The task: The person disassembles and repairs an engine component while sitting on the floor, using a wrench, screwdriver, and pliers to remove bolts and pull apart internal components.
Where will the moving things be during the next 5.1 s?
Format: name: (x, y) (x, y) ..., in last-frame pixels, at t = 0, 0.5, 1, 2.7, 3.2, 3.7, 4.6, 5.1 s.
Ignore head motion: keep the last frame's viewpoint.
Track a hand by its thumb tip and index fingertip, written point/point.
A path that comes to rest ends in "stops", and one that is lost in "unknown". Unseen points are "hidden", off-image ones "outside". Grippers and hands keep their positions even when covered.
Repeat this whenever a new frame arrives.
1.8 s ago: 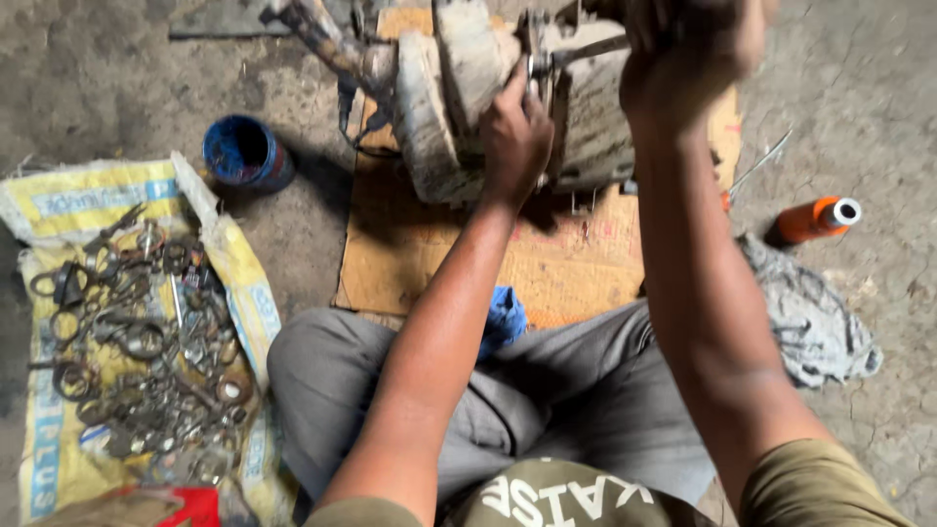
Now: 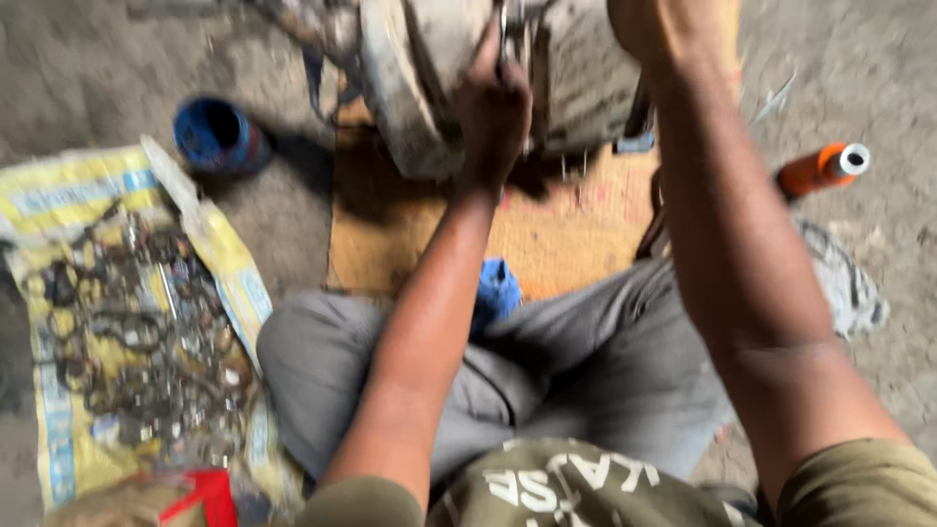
long offset ring wrench: hidden hidden hidden (588, 20) outside outside (591, 25) outside
small steel spanner: (505, 37) hidden hidden outside outside stops
left hand: (504, 62)/(497, 15) (496, 23)/(496, 38) outside outside outside outside outside outside

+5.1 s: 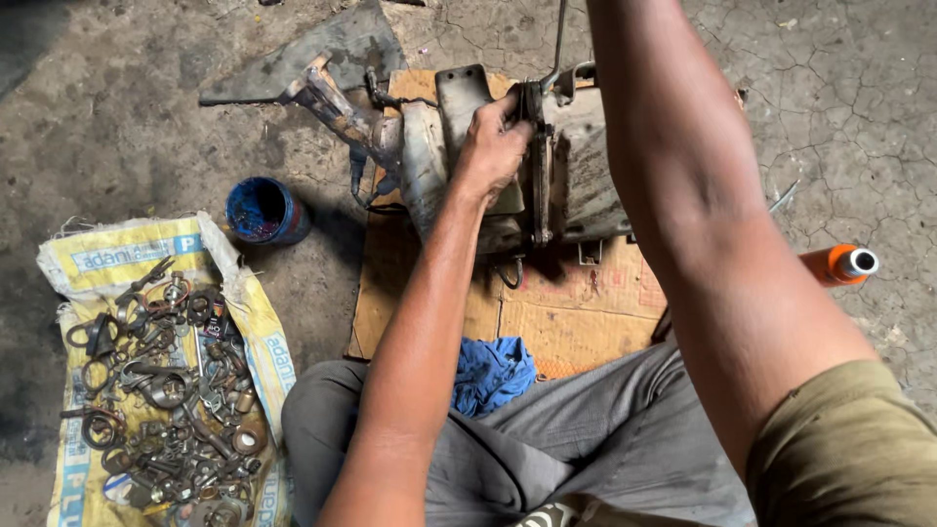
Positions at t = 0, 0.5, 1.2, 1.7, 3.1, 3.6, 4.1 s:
long offset ring wrench: (562, 21) (606, 67) (573, 152) (567, 160) hidden hidden hidden
small steel spanner: (520, 108) (525, 106) (517, 109) (517, 112) (520, 115) (522, 141) (523, 119)
left hand: (526, 126)/(515, 100) (534, 115)/(519, 88) (525, 125)/(507, 87) (523, 127)/(505, 91) (525, 139)/(527, 131) (528, 139)/(517, 125) (526, 137)/(531, 127)
right hand: outside (708, 18)/(670, 24) (591, 216)/(572, 216) (582, 239)/(576, 243) unknown

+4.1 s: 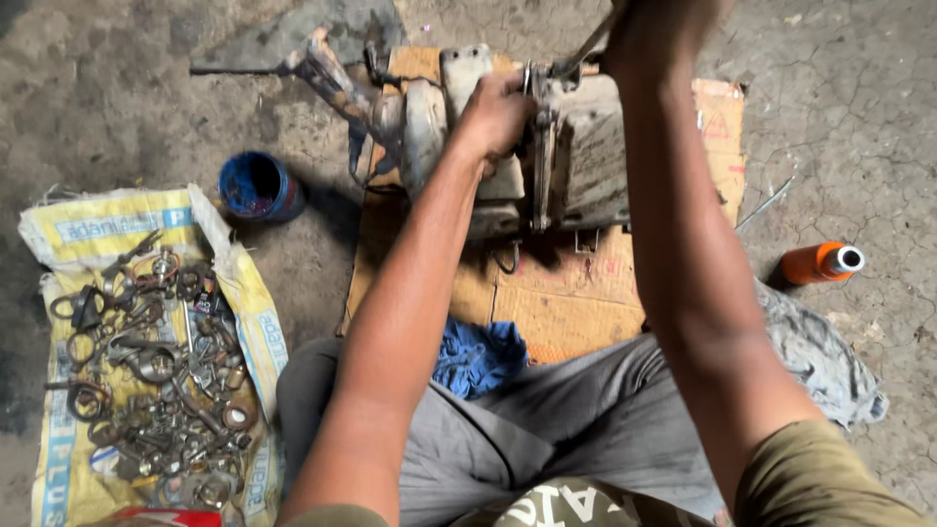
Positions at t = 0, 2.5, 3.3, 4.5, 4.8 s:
rusty catalytic converter assembly: (527, 146) (527, 146) (527, 146) (510, 170) (506, 167)
long offset ring wrench: hidden (667, 104) hidden (692, 193) (681, 194)
small steel spanner: (527, 88) hidden (404, 124) (290, 84) (287, 86)
left hand: (530, 106)/(534, 97) (491, 75)/(496, 61) (414, 126)/(412, 124) (330, 74)/(302, 85) (337, 81)/(300, 86)

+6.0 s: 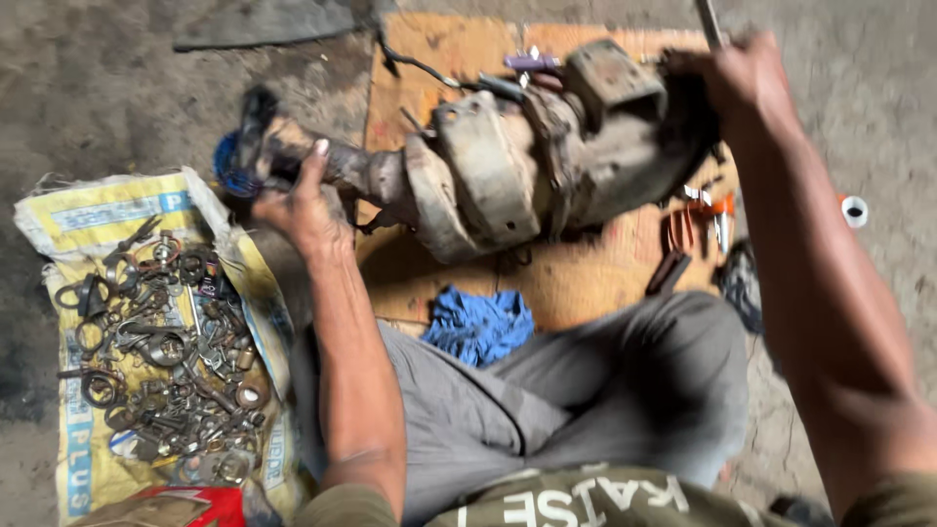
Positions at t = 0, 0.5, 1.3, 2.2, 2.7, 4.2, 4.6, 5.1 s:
rusty catalytic converter assembly: (527, 158) (542, 136) (492, 181) (475, 198) stops
long offset ring wrench: (712, 29) (778, 93) (606, 246) (669, 231) (665, 229) (667, 198) stops
small steel spanner: hidden hidden (367, 227) (478, 83) (380, 88) hidden (451, 48) (449, 58)
left hand: (319, 149)/(285, 137) (307, 131)/(273, 120) (308, 217)/(328, 225) (491, 103)/(465, 75) (389, 100)/(364, 75) (420, 112)/(437, 97) (450, 63)/(448, 46) (460, 43)/(464, 38)
right hand: (673, 62)/(688, 68) (732, 127)/(727, 143) (591, 278)/(613, 282) (645, 257)/(659, 242) (645, 257)/(655, 244) (645, 229)/(656, 215) stops

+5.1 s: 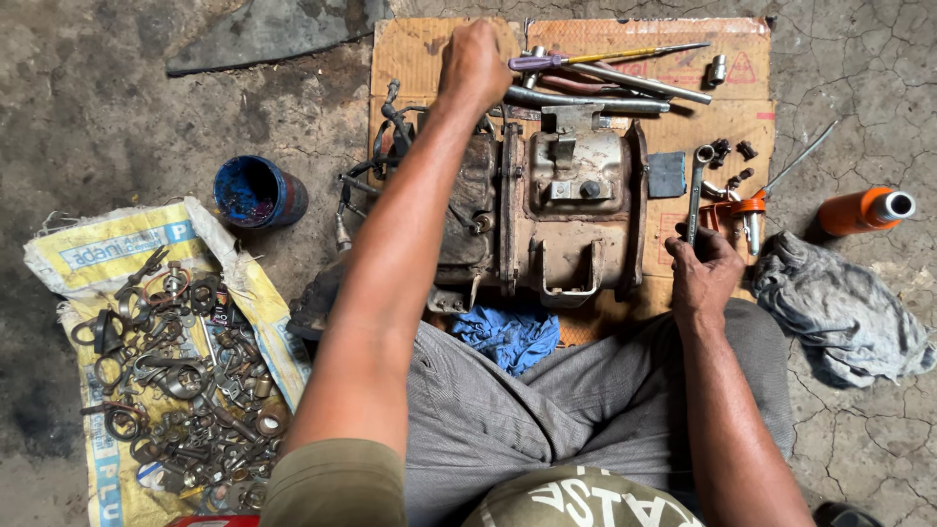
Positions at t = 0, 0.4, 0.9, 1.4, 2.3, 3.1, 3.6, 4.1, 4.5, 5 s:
long offset ring wrench: (694, 209) (693, 211) (695, 212) (694, 214) (669, 183) (628, 207) (619, 237) (615, 235) (578, 160) (572, 163)
small steel spanner: (483, 76) (482, 83) (468, 110) (476, 95) (489, 71) (511, 79) (511, 100) (514, 110) (517, 117) (520, 126)
left hand: (488, 58)/(492, 53) (470, 90)/(474, 84) (463, 110)/(470, 94) (467, 107)/(477, 91) (491, 74)/(498, 67) (513, 82)/(509, 79) (510, 102)/(509, 93) (508, 156)/(506, 153) (505, 168)/(500, 152) (501, 151)/(507, 114)
right hand: (674, 242)/(682, 229) (672, 244)/(680, 230) (673, 247)/(680, 233) (672, 246)/(679, 233) (673, 234)/(673, 184) (632, 216)/(628, 215) (618, 251)/(616, 237) (611, 245)/(608, 236) (588, 183)/(573, 165) (580, 181)/(570, 166)

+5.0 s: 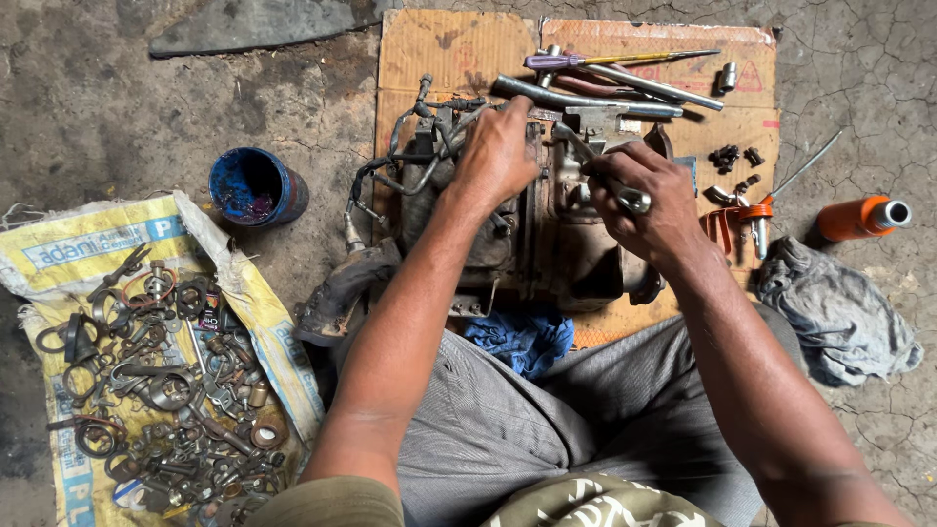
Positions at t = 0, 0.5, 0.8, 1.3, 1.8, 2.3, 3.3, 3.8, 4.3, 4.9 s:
long offset ring wrench: (597, 165) (582, 127) (571, 69) (565, 40) (593, 107) (581, 133) hidden hidden (593, 83) (589, 153)
small steel spanner: (533, 123) (533, 132) (532, 133) (530, 137) (528, 140) (524, 143) (529, 149) stops
left hand: (512, 149)/(519, 110) (528, 135)/(521, 120) (519, 149)/(518, 123) (509, 161)/(513, 158) (518, 153)/(514, 154) (529, 152)/(524, 142) (531, 149)/(514, 165) (536, 151)/(519, 156) (530, 159)/(516, 161) (531, 162)/(517, 172)
right hand: (604, 184)/(594, 168) (579, 139)/(578, 132) (576, 21)/(572, 37) outside/(562, 15) (589, 101)/(587, 108) (573, 130)/(572, 125) unknown

